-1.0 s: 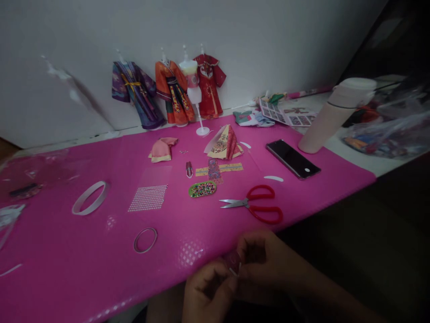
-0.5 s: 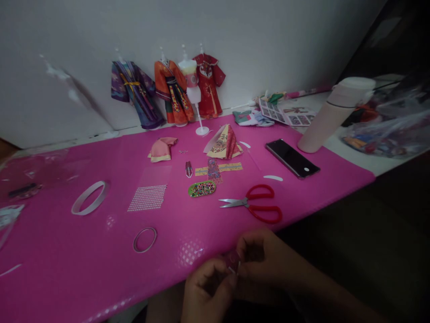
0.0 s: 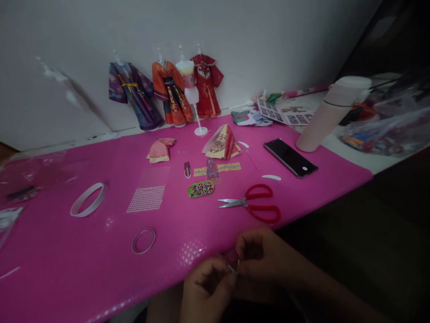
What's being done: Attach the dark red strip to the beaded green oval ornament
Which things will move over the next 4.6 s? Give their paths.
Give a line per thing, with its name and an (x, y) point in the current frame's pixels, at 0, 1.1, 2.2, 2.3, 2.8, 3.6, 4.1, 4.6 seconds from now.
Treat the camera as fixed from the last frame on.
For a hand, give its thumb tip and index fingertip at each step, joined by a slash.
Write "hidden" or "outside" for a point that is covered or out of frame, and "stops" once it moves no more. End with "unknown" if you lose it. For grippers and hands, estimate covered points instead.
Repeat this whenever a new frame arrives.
dark red pointed strip: (232, 259) (231, 263) (232, 270) (232, 270) (230, 273) (233, 275) stops
left hand: (234, 273)/(232, 282) (236, 270)/(233, 276) (227, 275)/(230, 268) (233, 280)/(238, 284) (225, 276)/(223, 288) (228, 279)/(230, 291) (230, 281)/(233, 290) (231, 281)/(232, 290)
right hand: (232, 281)/(238, 263) (229, 279)/(237, 268) (241, 294)/(241, 292) (241, 299)/(242, 296) (232, 288)/(236, 284) (233, 285)/(237, 279) stops

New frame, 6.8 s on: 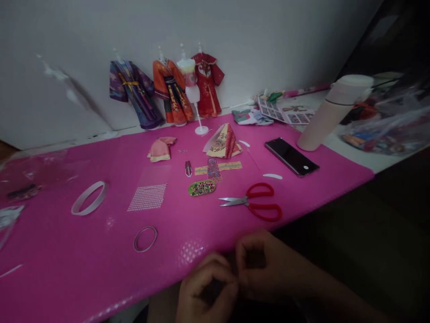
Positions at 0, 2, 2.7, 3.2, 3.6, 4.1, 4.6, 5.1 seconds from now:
right hand: (233, 291)/(238, 279) (243, 278)/(234, 291) outside unknown

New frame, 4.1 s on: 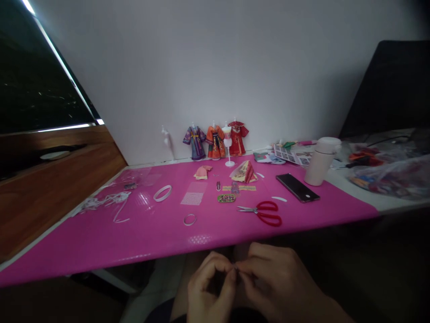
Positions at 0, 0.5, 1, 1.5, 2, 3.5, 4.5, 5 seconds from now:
dark red pointed strip: hidden hidden (241, 277) (238, 276) (237, 270) (249, 286) stops
small white tape backing: hidden hidden hidden (242, 265) (253, 255) hidden hidden hidden
left hand: (230, 268)/(233, 283) (235, 273)/(240, 289) (237, 271)/(239, 285) (236, 270)/(236, 283) (235, 268)/(235, 274) (243, 281)/(245, 289) stops
right hand: (247, 269)/(244, 288) (250, 272)/(251, 291) (252, 268)/(247, 280) (250, 264)/(247, 274) (261, 253)/(258, 261) (253, 285)/(253, 283) (255, 283)/(254, 283) (258, 285)/(255, 284)

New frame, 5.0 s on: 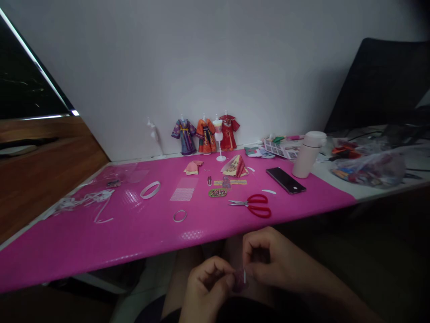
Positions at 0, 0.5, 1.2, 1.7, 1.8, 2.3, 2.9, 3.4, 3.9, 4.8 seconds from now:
dark red pointed strip: (239, 279) (224, 250) (212, 230) (207, 215) stops
beaded green oval ornament: (218, 193) (218, 193) (218, 193) (218, 193) (218, 193) (218, 193) (218, 193) (218, 193) (203, 193) (201, 197)
red-handled scissors: (252, 205) (252, 205) (252, 205) (252, 205) (252, 205) (252, 205) (252, 205) (250, 206) (249, 212) (245, 215)
left hand: (236, 276)/(235, 283) (218, 252)/(214, 262) (217, 221)/(212, 220) (210, 211)/(210, 207) (209, 207)/(209, 203) (199, 229)/(210, 217) (202, 206)/(205, 210) (213, 197)/(216, 195) (200, 197)/(203, 194) (197, 203)/(199, 193)
right hand: (248, 277)/(245, 277) (233, 249)/(235, 249) (233, 226)/(232, 224) (237, 228)/(236, 227) (237, 227)/(237, 227) (240, 224)/(239, 228) (252, 212)/(248, 211) (255, 214)/(250, 208) (254, 218)/(250, 213) (250, 224)/(245, 211)

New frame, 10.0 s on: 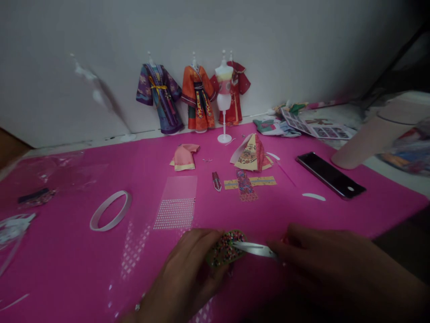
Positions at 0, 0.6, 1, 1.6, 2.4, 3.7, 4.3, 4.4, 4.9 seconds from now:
beaded green oval ornament: (227, 248) (227, 248) (227, 248) (226, 247) (215, 228) stops
red-handled scissors: (279, 252) (279, 252) (279, 252) (278, 251) (281, 280) (279, 279) stops
left hand: (223, 260)/(226, 236) (223, 259)/(226, 237) (222, 258)/(227, 236) (223, 260)/(226, 236) (208, 240)/(215, 225) (228, 271)/(235, 278) stops
right hand: (293, 264)/(284, 261) (294, 261)/(274, 253) (296, 260)/(275, 254) (295, 260)/(276, 256) (295, 286)/(282, 283) (300, 290)/(279, 281) (297, 289)/(277, 281) (300, 289)/(277, 282) (295, 289)/(277, 282)

